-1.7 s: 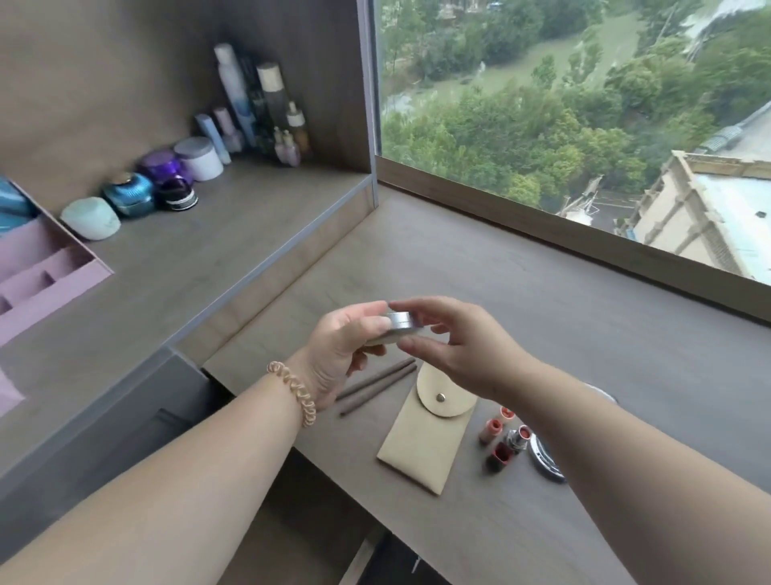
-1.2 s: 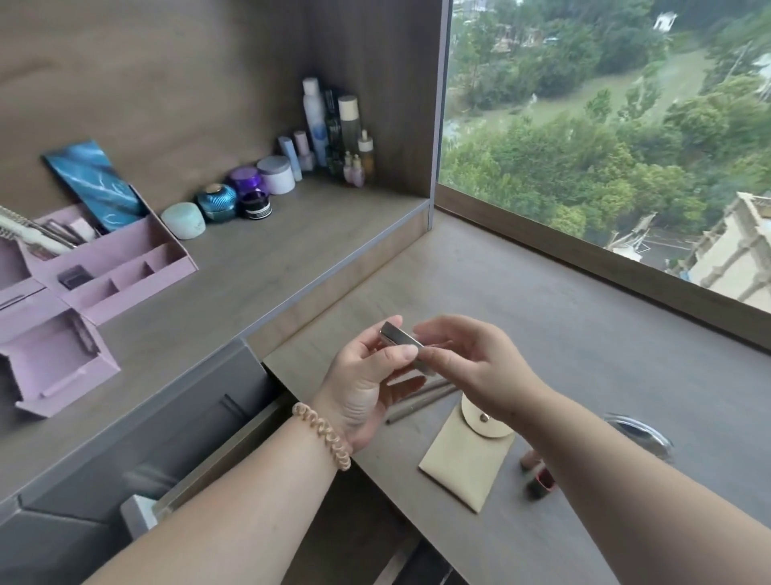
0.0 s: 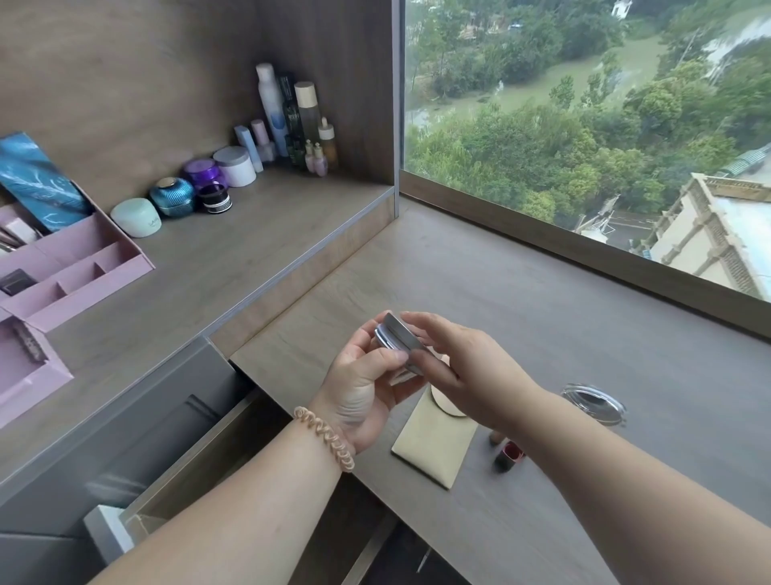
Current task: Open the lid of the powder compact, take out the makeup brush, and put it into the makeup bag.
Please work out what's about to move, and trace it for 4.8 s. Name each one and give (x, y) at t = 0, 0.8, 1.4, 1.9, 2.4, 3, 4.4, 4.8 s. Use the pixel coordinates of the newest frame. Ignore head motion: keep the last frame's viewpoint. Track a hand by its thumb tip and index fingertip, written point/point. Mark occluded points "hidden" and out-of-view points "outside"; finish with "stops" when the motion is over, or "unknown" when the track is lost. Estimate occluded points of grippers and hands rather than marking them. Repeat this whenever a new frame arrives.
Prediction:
silver powder compact: (399, 341) (432, 366) (446, 374) (496, 375) (593, 437) (639, 537) (570, 492) (570, 492)
dark makeup pencil: (394, 380) (394, 380) (394, 380) (394, 380) (394, 380) (394, 380) (395, 374) (416, 373)
left hand: (409, 355)/(403, 316) (425, 374)/(423, 323) (425, 383)/(441, 340) (451, 409)/(473, 358) (468, 400)/(471, 376) (452, 429)/(455, 415) (376, 395)/(368, 397) (391, 401)/(388, 402)
right hand: (409, 350)/(396, 315) (427, 384)/(426, 329) (461, 357)/(441, 337) (521, 314)/(490, 330) (592, 359)/(577, 380) (648, 479)/(634, 493) (419, 419)/(410, 416) (406, 349)/(401, 369)

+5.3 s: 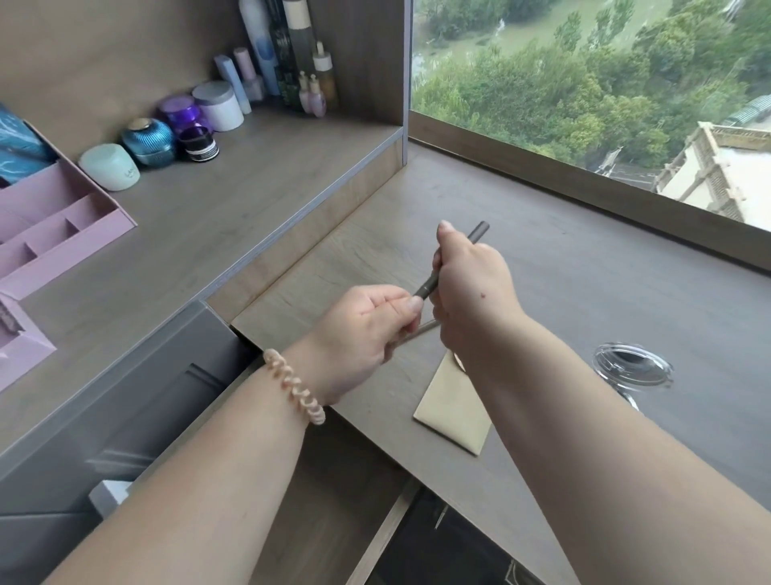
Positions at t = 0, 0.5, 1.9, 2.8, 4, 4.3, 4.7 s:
beige brush pouch: (455, 405) (455, 405) (455, 405) (455, 405) (455, 405) (466, 390) (468, 388)
dark makeup pencil: (448, 265) (457, 259) (431, 379) stops
dark makeup pencil: (420, 330) (420, 330) (411, 304) (548, 249) (425, 350) stops
dark pencil cap: hidden (399, 310) (421, 377) stops
left hand: (419, 299)/(408, 335) (397, 316)/(375, 357) (389, 321)/(381, 326) (327, 303)/(316, 337) (421, 355)/(410, 355) (408, 346)/(401, 349) (409, 352)/(404, 353)
right hand: (440, 228)/(436, 265) (459, 235)/(464, 252) (444, 341)/(427, 317) (551, 260)/(556, 273) (492, 348)/(494, 353) (480, 362)/(488, 361) (483, 355)/(498, 363)

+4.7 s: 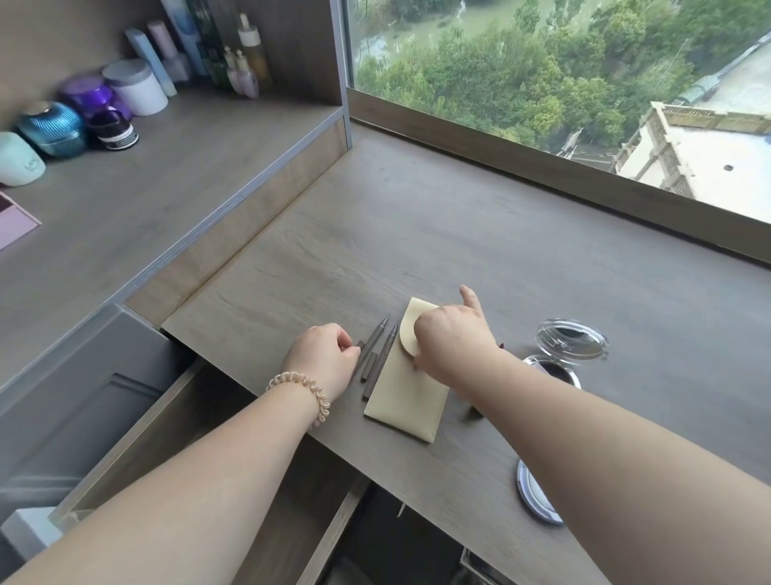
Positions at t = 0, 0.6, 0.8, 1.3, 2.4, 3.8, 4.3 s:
beige brush pouch: (411, 375) (423, 428) (442, 461) (509, 454) (551, 539) (411, 550) (450, 568)
bunch of makeup brushes: hidden hidden (444, 374) (450, 381) (458, 286) (414, 323) (458, 312)
dark makeup pencil: (370, 344) (369, 351) (368, 353) stops
left hand: (353, 342)/(348, 344) (382, 321)/(372, 301) (401, 321)/(390, 289) (430, 316)/(432, 331) (446, 371)/(457, 320) (428, 394)/(429, 352) (436, 422)/(445, 370)
right hand: (427, 340)/(439, 348) (452, 330)/(457, 349) (450, 306)/(478, 331) (478, 247)/(470, 269) (496, 222)/(481, 223) (362, 271)/(420, 303) (427, 206)/(463, 262)

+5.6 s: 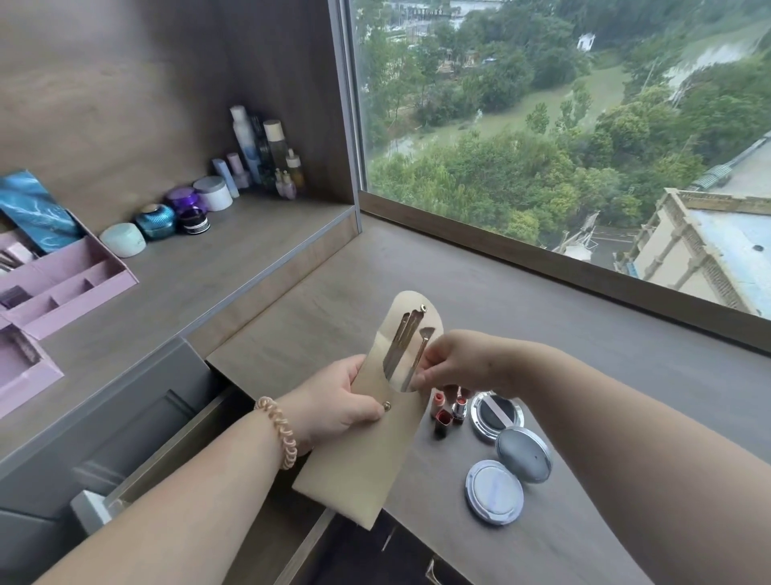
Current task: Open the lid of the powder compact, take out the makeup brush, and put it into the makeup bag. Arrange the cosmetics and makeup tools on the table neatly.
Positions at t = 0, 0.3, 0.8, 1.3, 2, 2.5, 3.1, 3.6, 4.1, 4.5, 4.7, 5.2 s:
beige brush pouch: (376, 416) (390, 427) (446, 442) (465, 457) outside outside outside outside outside stops
bunch of makeup brushes: (408, 343) (419, 353) (464, 365) (487, 393) outside outside outside outside outside stops
left hand: (381, 412)/(398, 384) (397, 421)/(414, 391) (458, 436)/(467, 375) (466, 452)/(476, 402) outside outside outside outside outside (682, 584)/(678, 575) (563, 526)/(541, 510) (509, 471)/(501, 432)
right hand: (412, 385)/(423, 392) (428, 339)/(435, 348) (481, 316)/(489, 317) (500, 389)/(502, 387) outside outside outside outside outside outside (624, 549)/(628, 529) (540, 460)/(531, 462)

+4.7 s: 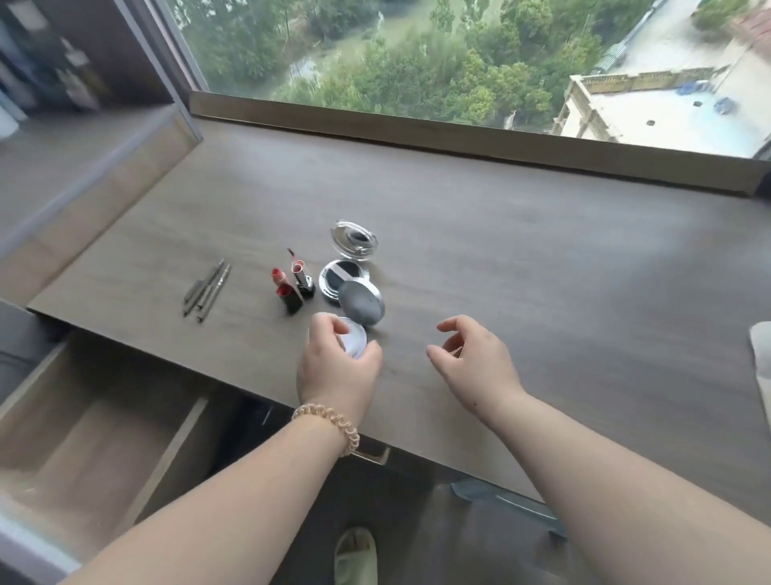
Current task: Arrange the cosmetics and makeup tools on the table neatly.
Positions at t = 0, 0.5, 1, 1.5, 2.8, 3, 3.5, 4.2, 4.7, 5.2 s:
silver powder compact: (357, 318) (346, 321) (393, 329) (389, 323) (482, 331) (579, 341) (716, 363) (705, 355) (715, 358) (715, 358)
clear-lidded compact with black puff: (347, 263) (347, 263) (343, 281) (345, 244) (410, 268) (470, 289) (632, 349) (644, 371) stops
left hand: (370, 339)/(346, 330) (327, 311)/(326, 283) (363, 258)/(361, 197) (357, 281)/(358, 209) (424, 292)/(391, 227) (487, 317)/(457, 245) (672, 381)/(625, 304) (700, 414)/(641, 331) (595, 363)/(550, 301) (261, 304)/(237, 279)
right hand: (429, 345)/(435, 329) (369, 300)/(364, 305) (409, 299)/(423, 288) (350, 344)/(411, 305) (452, 359)/(486, 333) (541, 368)/(579, 349) (689, 391)/(727, 366) (691, 384)/(727, 354) (653, 390)/(658, 352) (328, 314)/(346, 291)

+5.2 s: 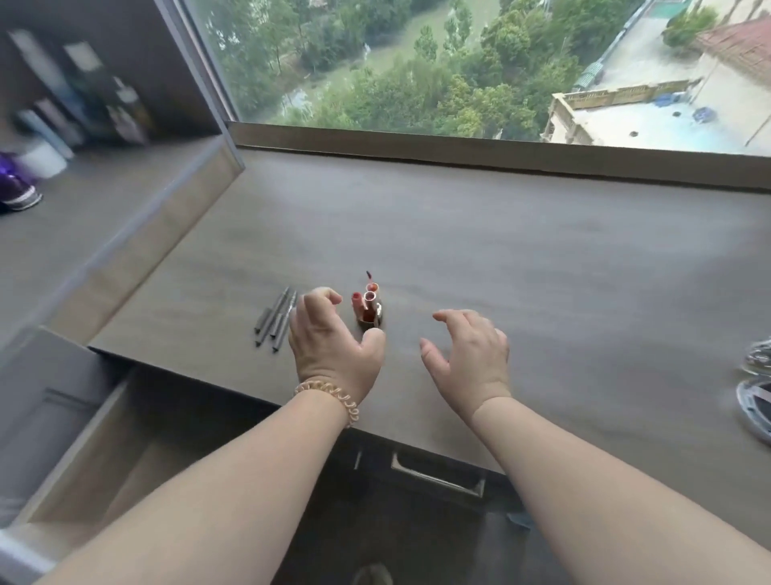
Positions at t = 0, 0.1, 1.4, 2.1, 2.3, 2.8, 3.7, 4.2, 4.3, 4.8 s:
coral lip gloss tube and wand: (364, 297) (364, 297) (357, 298) (379, 304) (429, 315) (591, 343) (624, 361) (639, 367) (648, 371) (671, 381)
red lipstick with black cap: (370, 312) (370, 312) (372, 312) (400, 320) (463, 330) (630, 375) (672, 363) (690, 375) (700, 384) (718, 391)
left hand: (364, 331)/(336, 305) (323, 319)/(301, 295) (361, 315)/(365, 304) (385, 313)/(382, 310) (432, 323)/(432, 321) (600, 350)/(599, 351) (637, 371)/(637, 367) (652, 375)/(642, 367) (659, 378)/(649, 370) (683, 383)/(664, 381)
right hand: (424, 337)/(435, 313) (381, 330)/(403, 301) (358, 322)/(371, 306) (388, 324)/(398, 315) (446, 335)/(458, 324) (616, 382)/(621, 365) (655, 380)/(667, 362) (673, 391)/(686, 379) (681, 400)/(698, 388) (704, 410)/(717, 389)

